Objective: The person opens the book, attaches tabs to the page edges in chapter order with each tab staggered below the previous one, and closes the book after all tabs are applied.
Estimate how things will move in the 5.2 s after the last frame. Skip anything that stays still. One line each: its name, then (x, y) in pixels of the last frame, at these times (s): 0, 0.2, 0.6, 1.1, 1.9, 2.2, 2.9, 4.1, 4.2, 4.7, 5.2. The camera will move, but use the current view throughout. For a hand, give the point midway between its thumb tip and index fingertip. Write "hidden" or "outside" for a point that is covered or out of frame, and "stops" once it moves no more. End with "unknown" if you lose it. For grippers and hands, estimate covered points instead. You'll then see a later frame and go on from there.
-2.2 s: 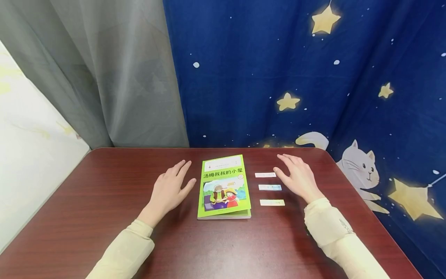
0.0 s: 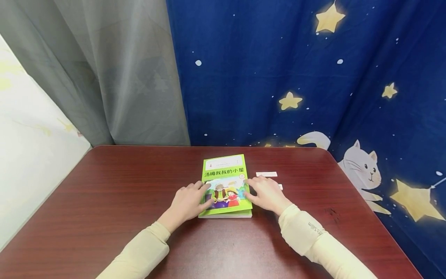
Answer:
green illustrated paperback book: (225, 186) (225, 187) (225, 187) (226, 188) (226, 188) (226, 188) (226, 186) (212, 187) (212, 187) (206, 187) (205, 187)
left hand: (208, 194) (209, 198) (211, 205) (213, 209) (213, 208) (213, 210) (218, 205) (180, 187) (178, 190) (191, 199) (208, 211)
right hand: (240, 189) (240, 193) (240, 198) (241, 202) (242, 204) (243, 202) (247, 190) (240, 206) stops

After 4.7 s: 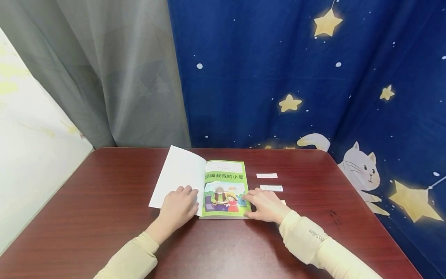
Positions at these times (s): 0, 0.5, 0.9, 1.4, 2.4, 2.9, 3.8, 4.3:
left hand: (192, 199) (209, 210) (208, 209) (207, 209) (204, 206) (204, 206) (188, 188) (180, 186)

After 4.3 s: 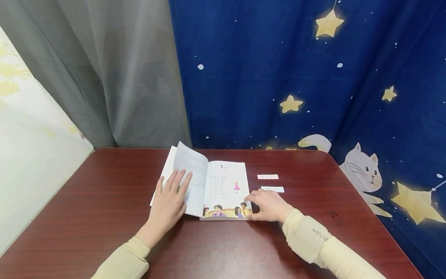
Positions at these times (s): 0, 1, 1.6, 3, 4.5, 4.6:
left hand: (181, 187) (181, 200) (199, 207) (208, 212) (206, 206) (206, 203)

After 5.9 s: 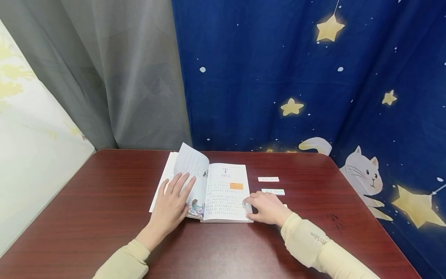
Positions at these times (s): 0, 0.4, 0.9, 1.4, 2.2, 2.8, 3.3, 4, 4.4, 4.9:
left hand: (185, 191) (181, 194) (185, 203) (185, 207) (179, 211) (179, 212) (178, 212) (176, 211) stops
right hand: (242, 211) (242, 211) (242, 211) (242, 211) (237, 201) (217, 182) (202, 178) (197, 180) (197, 182) (197, 191)

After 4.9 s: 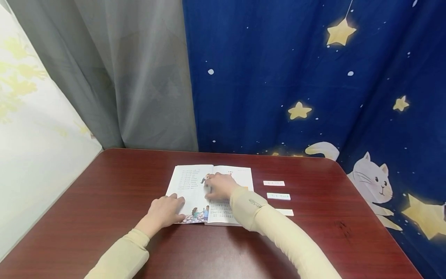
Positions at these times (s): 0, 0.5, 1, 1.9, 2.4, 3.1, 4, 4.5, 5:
left hand: (178, 213) (177, 214) (177, 214) (177, 215) (177, 215) (177, 215) (180, 207) (193, 195) (211, 185)
right hand: (202, 193) (202, 197) (203, 204) (203, 210) (202, 216) (202, 220) (222, 213) (243, 202) (259, 192)

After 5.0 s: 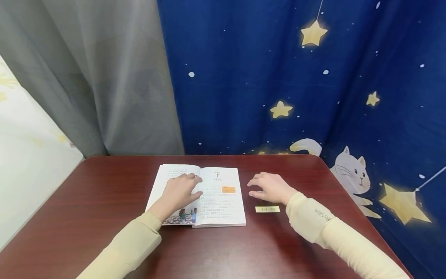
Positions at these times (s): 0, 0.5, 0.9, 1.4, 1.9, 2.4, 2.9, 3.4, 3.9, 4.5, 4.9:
left hand: (197, 187) (215, 181) (224, 179) (238, 177) (245, 177) (250, 179) (251, 182) (251, 183) (250, 183) (251, 181) (252, 177)
right hand: (245, 191) (256, 183) (260, 181) (263, 178) (265, 177) (264, 179) stops

